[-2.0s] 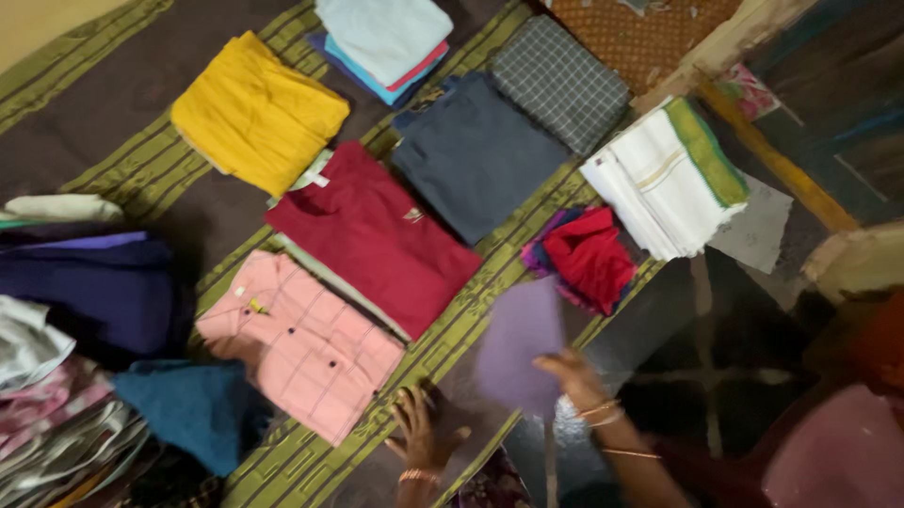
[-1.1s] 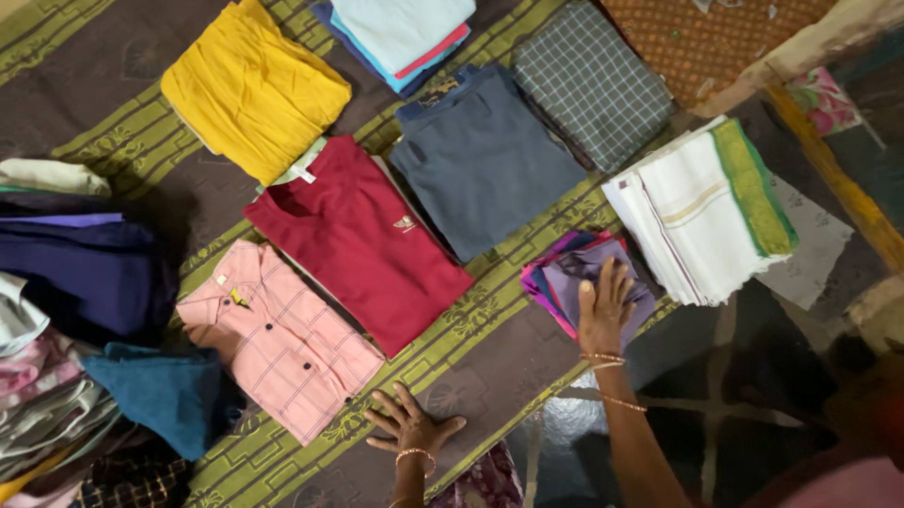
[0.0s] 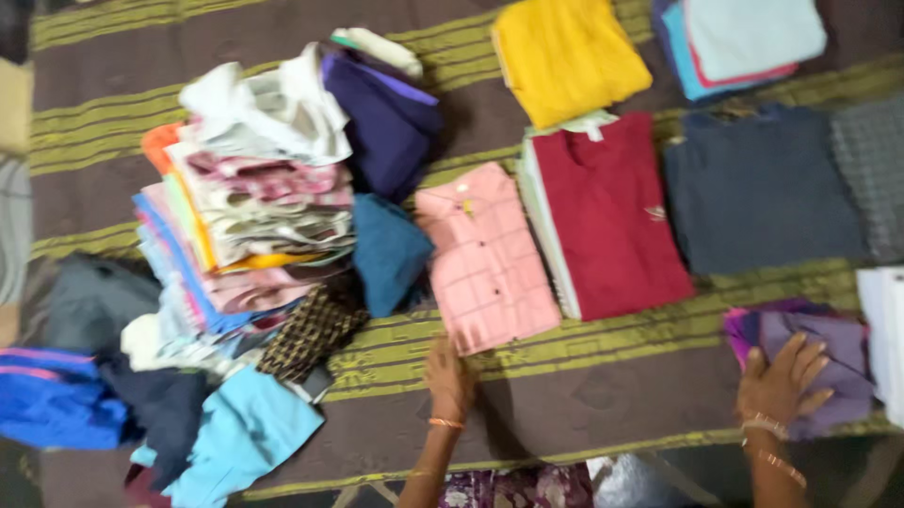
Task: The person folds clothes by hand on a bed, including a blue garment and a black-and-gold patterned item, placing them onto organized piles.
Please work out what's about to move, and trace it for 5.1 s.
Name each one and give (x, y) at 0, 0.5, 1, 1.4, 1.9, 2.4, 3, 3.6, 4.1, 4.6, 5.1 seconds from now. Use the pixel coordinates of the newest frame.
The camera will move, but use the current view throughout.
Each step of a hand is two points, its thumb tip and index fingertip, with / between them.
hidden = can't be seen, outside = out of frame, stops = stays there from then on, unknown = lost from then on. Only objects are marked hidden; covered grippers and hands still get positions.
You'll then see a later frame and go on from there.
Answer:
teal blue blouse: (387, 251) (390, 245) (386, 407) (371, 405) (374, 413) (398, 422) (352, 442) (373, 431) (374, 422) (373, 415) (354, 421)
left hand: (477, 365)/(451, 331) (398, 289)/(388, 277) (376, 420)/(378, 417) (319, 438)/(331, 432) (360, 469)/(334, 450) (405, 496)/(398, 480) (356, 482)/(367, 491) (351, 477)/(357, 474) (304, 458)/(298, 443) (317, 457)/(306, 439) (325, 431)/(326, 411)
right hand: (753, 345)/(804, 334) (504, 410)/(530, 371) (493, 406)/(512, 361) (460, 423)/(469, 393) (409, 426)/(419, 414) (462, 422)/(464, 412) (366, 459)/(360, 429) (439, 431)/(455, 401) (468, 411)/(476, 394) (392, 464)/(393, 455) (317, 444)/(311, 429)

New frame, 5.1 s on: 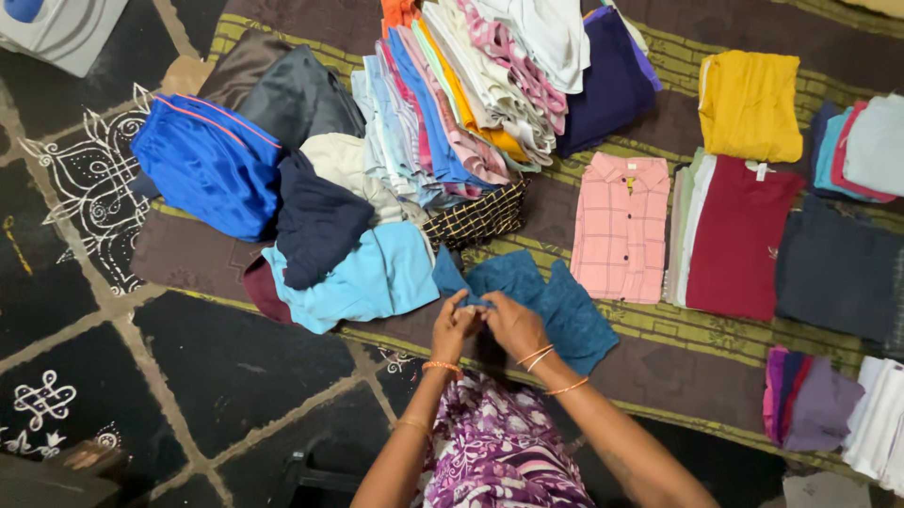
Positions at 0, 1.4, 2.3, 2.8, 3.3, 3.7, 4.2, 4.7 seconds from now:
teal blue blouse: (540, 303) (670, 311) (749, 321) (719, 362) (725, 341) (760, 333) (775, 351) (773, 346)
left hand: (467, 311)/(466, 296) (539, 325)/(521, 322) (740, 256)/(714, 221) (815, 288)/(781, 270) (666, 300)/(662, 259) (661, 227)/(642, 238) (723, 251)/(720, 238) (833, 236)/(825, 206)
right hand: (488, 311)/(487, 296) (823, 323)/(827, 313) (858, 309)/(861, 285) (767, 290)/(779, 259) (825, 316)/(829, 297) (882, 325)/(869, 310) (883, 329)/(871, 313) (852, 361)/(888, 314)

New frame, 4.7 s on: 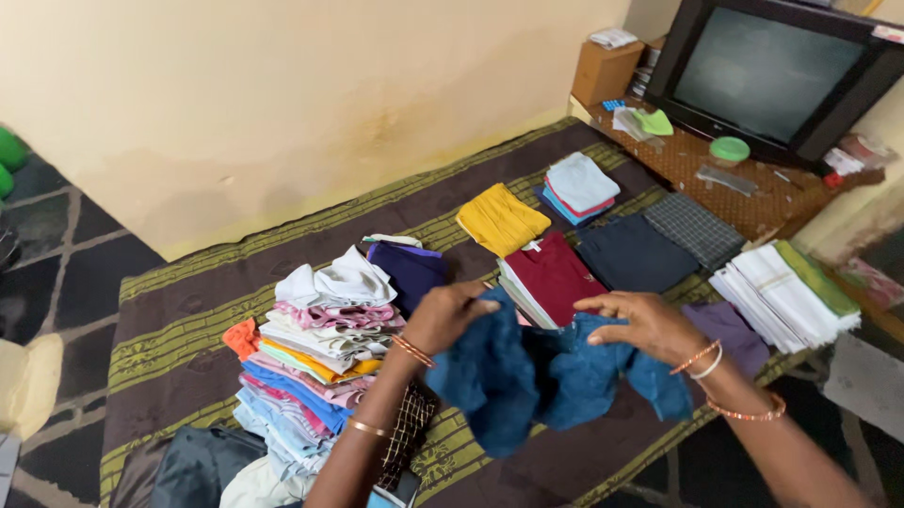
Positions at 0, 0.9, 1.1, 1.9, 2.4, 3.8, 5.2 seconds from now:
teal blue blouse: (551, 370) outside outside (567, 303) (585, 258) (508, 441) (510, 429)
left hand: (496, 308)/(488, 297) (470, 476)/(477, 473) (450, 477)/(450, 474) (408, 216)/(407, 206) (380, 121)/(391, 121) outside (462, 482)/(454, 482)
right hand: (592, 341)/(580, 307) (616, 485)/(609, 475) (599, 489)/(590, 478) (663, 220)/(657, 212) (750, 127)/(741, 113) outside (583, 468)/(578, 451)

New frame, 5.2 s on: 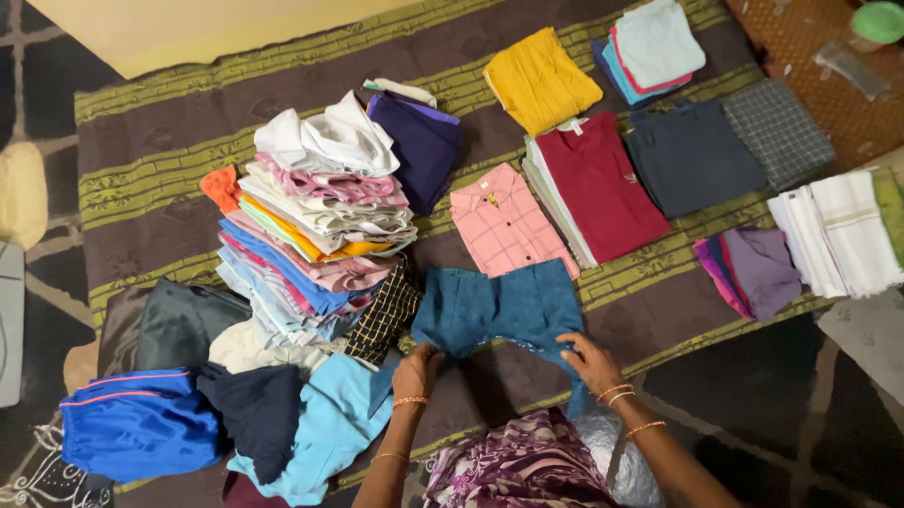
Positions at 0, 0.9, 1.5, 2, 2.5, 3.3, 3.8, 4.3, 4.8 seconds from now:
teal blue blouse: (497, 310) (482, 355) (504, 340) (542, 333) (546, 319) (514, 315) (484, 277) (470, 236) (474, 374)
left hand: (441, 354)/(433, 352) (499, 314)/(501, 302) (507, 327)/(516, 304) (499, 362)/(497, 328) (492, 330)/(486, 319) (464, 271)/(465, 253) (427, 214)/(425, 204) (397, 259)/(405, 240) (447, 478)/(450, 471)
right hand: (564, 355)/(562, 338) (515, 336)/(516, 322) (537, 315)/(550, 306) (589, 301)/(601, 292) (641, 285)/(639, 268) (604, 292)/(606, 286) (573, 260)/(579, 252) (543, 246)/(532, 228) (523, 426)/(515, 424)

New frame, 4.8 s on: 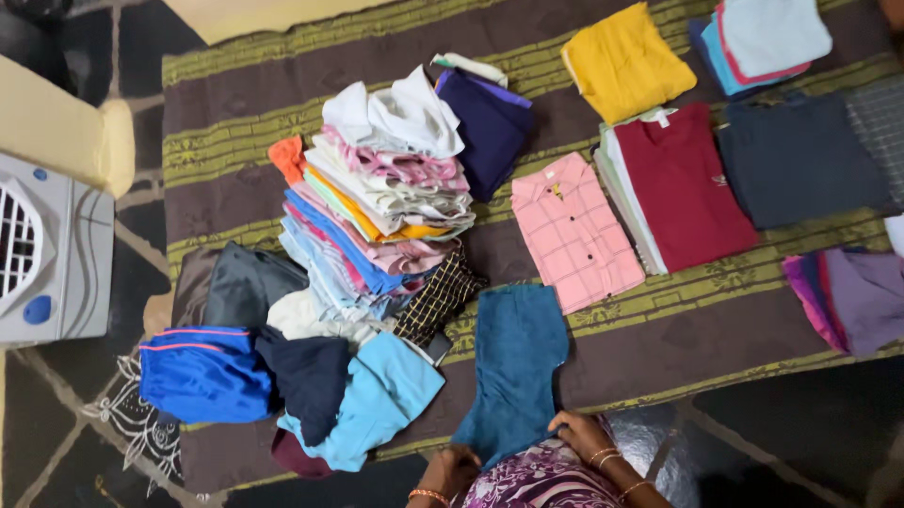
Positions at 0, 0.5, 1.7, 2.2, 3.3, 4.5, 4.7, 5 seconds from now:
teal blue blouse: (514, 370) (522, 351) (526, 348) (524, 350) (521, 350) (515, 344) (520, 348) (526, 347)
left hand: (476, 469)/(480, 463) (496, 374)/(497, 369) (487, 333)/(488, 328) (496, 338)/(498, 331) (485, 330)/(481, 329) (511, 400)/(534, 367) (524, 408)/(539, 373) (532, 385)/(516, 396)
right hand: (559, 431)/(551, 427) (552, 418)/(550, 405) (563, 407)/(568, 398) (559, 410)/(567, 412) (559, 409)/(563, 417) (567, 401)/(563, 405) (582, 396)/(572, 353) (541, 380)/(544, 344)

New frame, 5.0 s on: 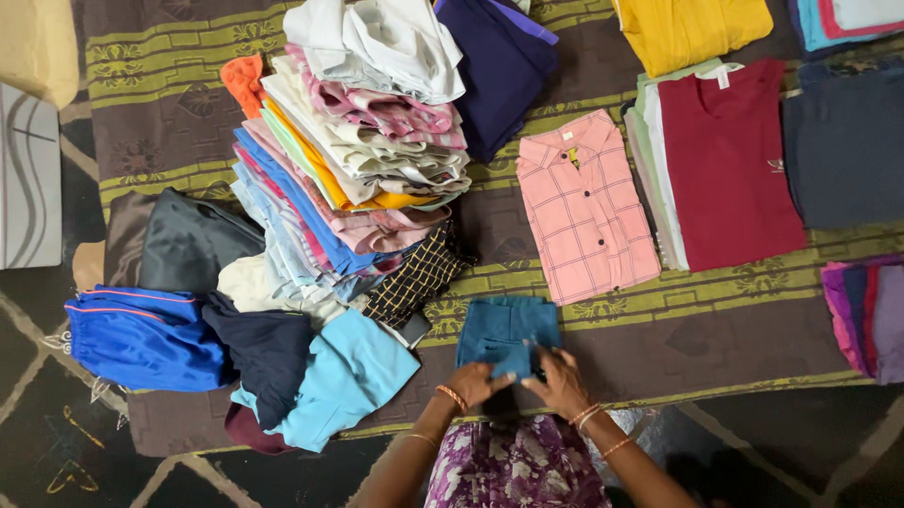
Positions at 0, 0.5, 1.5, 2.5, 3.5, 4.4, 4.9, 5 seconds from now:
teal blue blouse: (508, 336) (504, 333) (729, 354) outside outside (887, 331) stops
black-and-gold checked cloth: (418, 277) (418, 277) (418, 277) (418, 277) (418, 277) (494, 328) (524, 353) (519, 356)
left hand: (511, 379)/(492, 383) (473, 355)/(460, 351) (554, 347)/(531, 310) (605, 355)/(566, 306) (585, 362)/(550, 325) (512, 362)/(505, 352) (470, 379)/(456, 372) (473, 384)/(464, 373)
right hand: (522, 377)/(528, 338) (526, 352)/(529, 322) (725, 357)/(707, 350) outside (825, 295)/(903, 275) (571, 373)/(585, 330) (562, 352)/(579, 327) (555, 351)/(566, 331)

